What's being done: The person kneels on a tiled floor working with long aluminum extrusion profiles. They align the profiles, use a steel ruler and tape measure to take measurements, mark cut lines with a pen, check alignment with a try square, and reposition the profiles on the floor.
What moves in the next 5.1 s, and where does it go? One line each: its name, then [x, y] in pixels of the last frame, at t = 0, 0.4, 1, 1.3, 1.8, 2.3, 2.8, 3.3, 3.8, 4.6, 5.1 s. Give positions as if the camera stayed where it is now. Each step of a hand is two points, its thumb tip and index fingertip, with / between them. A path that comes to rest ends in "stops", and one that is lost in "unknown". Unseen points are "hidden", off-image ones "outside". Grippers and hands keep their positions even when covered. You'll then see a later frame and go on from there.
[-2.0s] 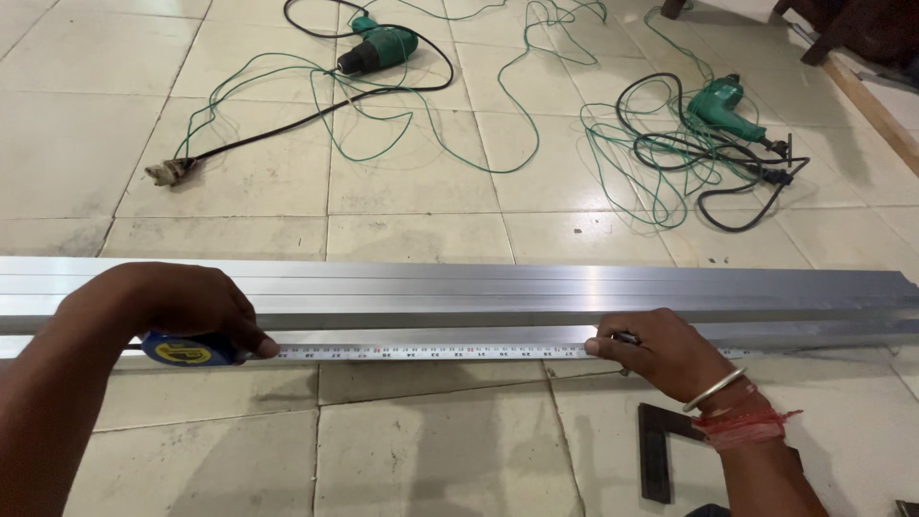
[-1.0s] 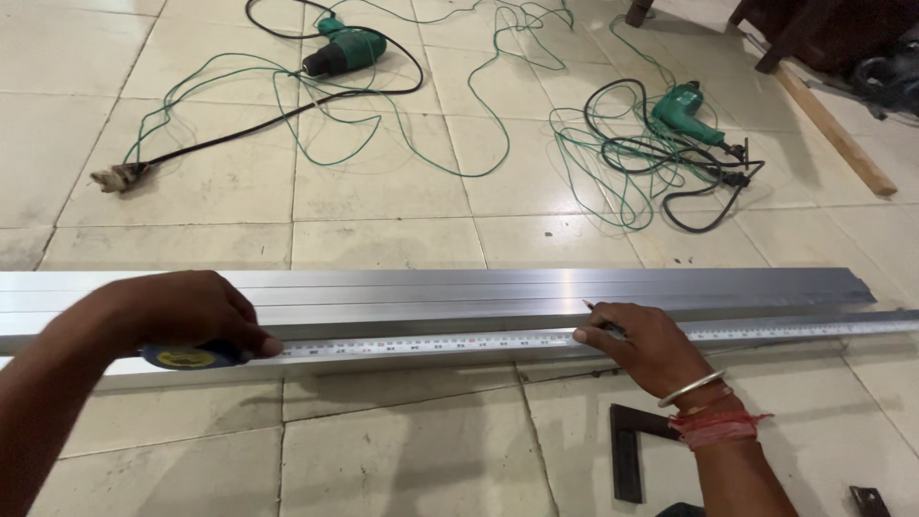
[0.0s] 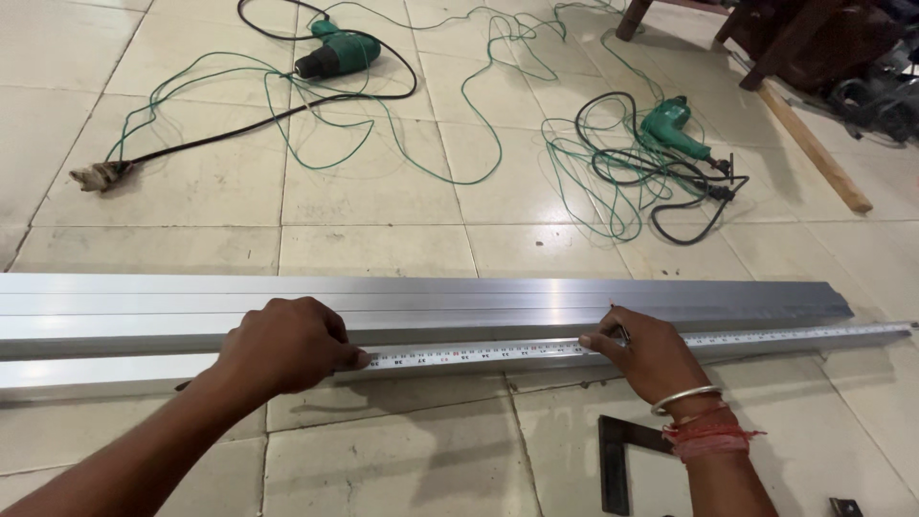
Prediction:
pen: [622, 332] [628, 331] [629, 332] [626, 333] [626, 331] [620, 328] [559, 303] [472, 341] [453, 347] stops
left hand: [364, 365]/[336, 359] [379, 365]/[351, 360] [380, 366]/[353, 358] [377, 367]/[349, 359] [377, 364]/[349, 357] [372, 361]/[346, 349] [366, 348]/[345, 346] [363, 348]/[344, 344] [365, 347]/[348, 343] [367, 347]/[354, 338] [366, 347]/[355, 338]
right hand: [581, 338]/[602, 340] [588, 337]/[609, 342] [589, 340]/[611, 346] [586, 341]/[607, 347] [587, 338]/[606, 343] [582, 339]/[604, 340] [540, 304]/[526, 293] [455, 343]/[443, 345] [436, 353]/[431, 345] stops

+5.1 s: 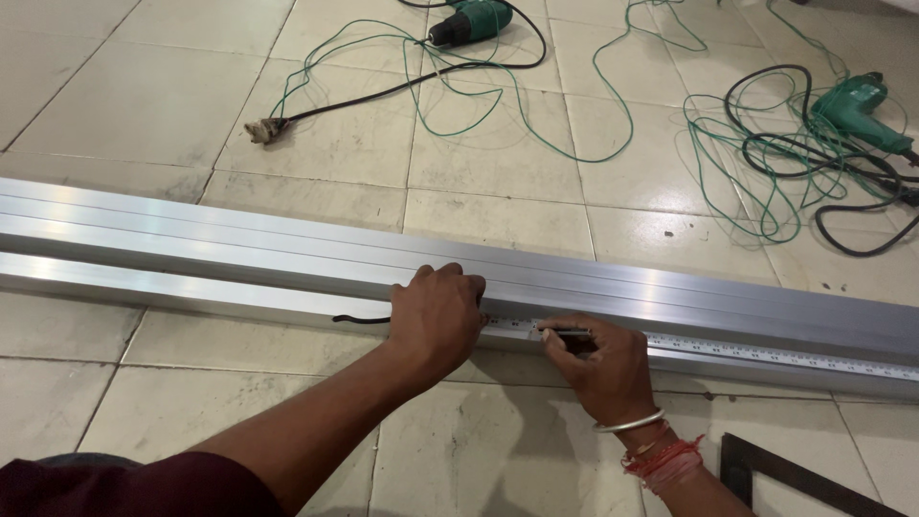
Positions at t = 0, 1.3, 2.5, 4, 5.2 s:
pen: [569, 332] [572, 331] [572, 330] [556, 317] [541, 324]
right hand: [548, 334]/[547, 324] [552, 334]/[551, 324] [550, 334]/[549, 325] [533, 319]/[530, 312] [518, 327]/[516, 317]

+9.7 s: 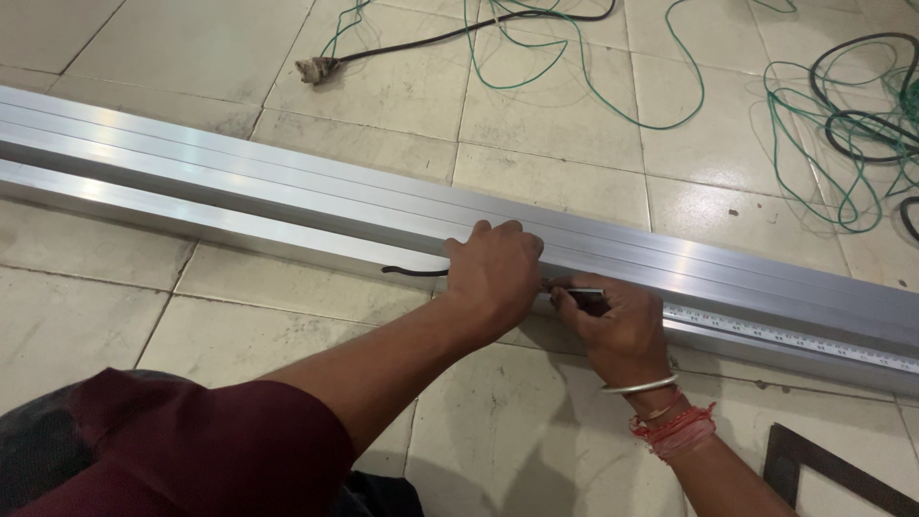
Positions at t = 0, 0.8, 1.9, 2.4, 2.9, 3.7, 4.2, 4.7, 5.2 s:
pen: [580, 290] [700, 311] [711, 415] [687, 494] stops
long aluminum profile: [434, 271] [434, 271] [434, 271] [434, 271] [536, 273] [522, 285] [523, 281] [447, 293] [434, 257]
long aluminum profile: [434, 230] [434, 230] [434, 230] [434, 230] [540, 253] [498, 256] [498, 257] [401, 267] [401, 233]
long aluminum profile: [434, 210] [434, 210] [434, 210] [434, 210] [544, 234] [503, 237] [503, 237] [402, 246] [403, 213]
long aluminum profile: [434, 191] [434, 191] [434, 191] [434, 191] [548, 219] [504, 219] [505, 219] [405, 225] [403, 193]
left hand: [525, 270]/[528, 267] [550, 293]/[525, 285] [496, 405]/[469, 388] [490, 312]/[512, 182] [467, 287]/[485, 198] [240, 263]/[286, 145] [413, 282]/[437, 199] [237, 276]/[269, 197] [313, 260]/[363, 176]
right hand: [559, 295]/[558, 285] [649, 327]/[663, 302] [685, 423]/[687, 444] [685, 409]/[706, 380] [689, 376]/[721, 265] [678, 346]/[700, 265] [724, 346]/[784, 270] [699, 364]/[740, 336] [683, 312]/[716, 303]

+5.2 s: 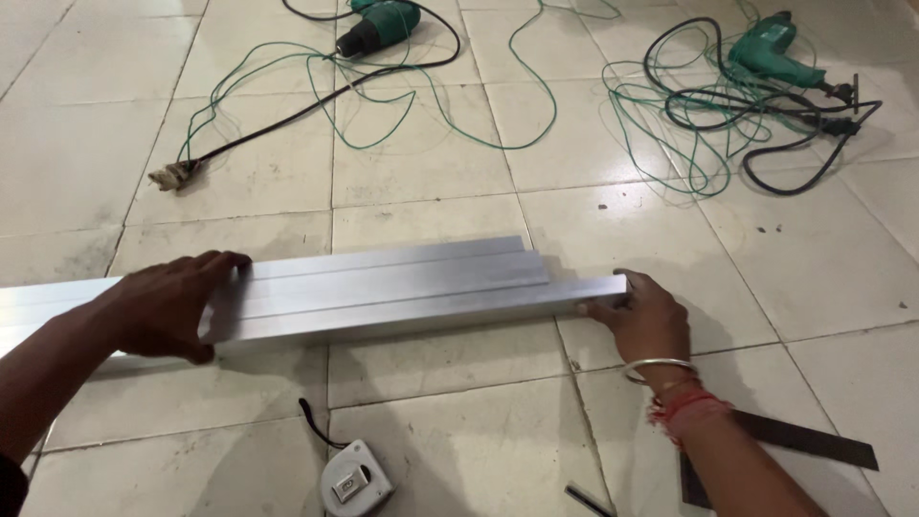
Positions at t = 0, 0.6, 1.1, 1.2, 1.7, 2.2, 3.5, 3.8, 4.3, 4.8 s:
long aluminum profile: [330, 325] [320, 327] [289, 348] [286, 348] [278, 352] [272, 353] [264, 352] [257, 353] [267, 352] [266, 352]
long aluminum profile: [302, 306] [317, 306] [288, 327] [284, 327] [276, 330] [271, 331] [263, 330] [256, 330] [265, 330] [264, 330]
long aluminum profile: [299, 286] [316, 285] [287, 304] [284, 304] [275, 307] [273, 308] [265, 308] [257, 308] [266, 307] [265, 306]
long aluminum profile: [294, 267] [312, 266] [277, 287] [274, 287] stops
left hand: [208, 361]/[247, 262] [311, 352]/[293, 254] [259, 374]/[235, 275] [262, 376]/[234, 276] [261, 378]/[246, 274] [268, 377]/[248, 277] stops
right hand: [581, 309]/[611, 291] [509, 315]/[532, 283] [480, 340]/[498, 306] [481, 347]/[498, 313] [486, 343]/[497, 319] [482, 342]/[492, 327] [486, 344]/[495, 321] [470, 348]/[517, 296] [459, 352]/[497, 295] [453, 353]/[495, 297]

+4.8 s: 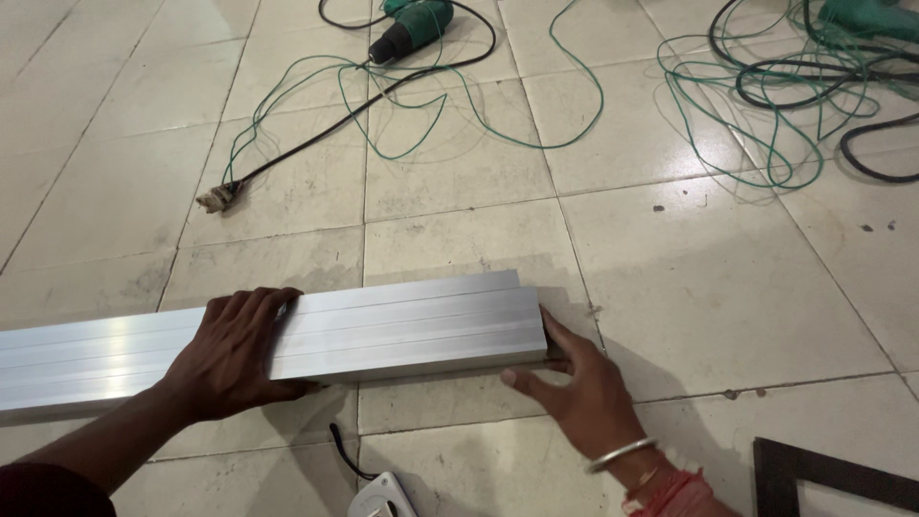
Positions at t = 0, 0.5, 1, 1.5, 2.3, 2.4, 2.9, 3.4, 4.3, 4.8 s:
long aluminum profile: [309, 368] [308, 368] [309, 366] [313, 365] [314, 368] [318, 368] [340, 365] [342, 365] [365, 361] [366, 360]
long aluminum profile: [306, 346] [305, 347] [308, 345] [337, 342] [341, 344] [344, 345] [366, 344] [376, 338] [367, 338] [368, 337]
long aluminum profile: [306, 323] [304, 326] [310, 323] [366, 317] [388, 314] [391, 315] [406, 316] [403, 313] [374, 316] [374, 315]
long aluminum profile: [310, 302] [311, 304] [321, 302] [264, 311] [283, 303] [287, 301] [297, 300] [292, 304] [280, 305] [280, 306]
left hand: [319, 390]/[294, 288] [319, 391]/[296, 291] [327, 377]/[305, 291] [398, 295]/[385, 303] [427, 294]/[410, 285] [427, 292]/[413, 284] [437, 287]/[425, 281] [429, 290]/[418, 285] [390, 384]/[381, 274] [395, 386]/[382, 271]
right hand: [494, 373]/[541, 308] [510, 349]/[562, 290] [498, 348]/[547, 287] [501, 350]/[548, 289] [508, 349]/[548, 289] [502, 348]/[547, 287] [503, 352]/[549, 290] [502, 354]/[554, 287] [496, 360]/[544, 287] [498, 359]/[540, 290]

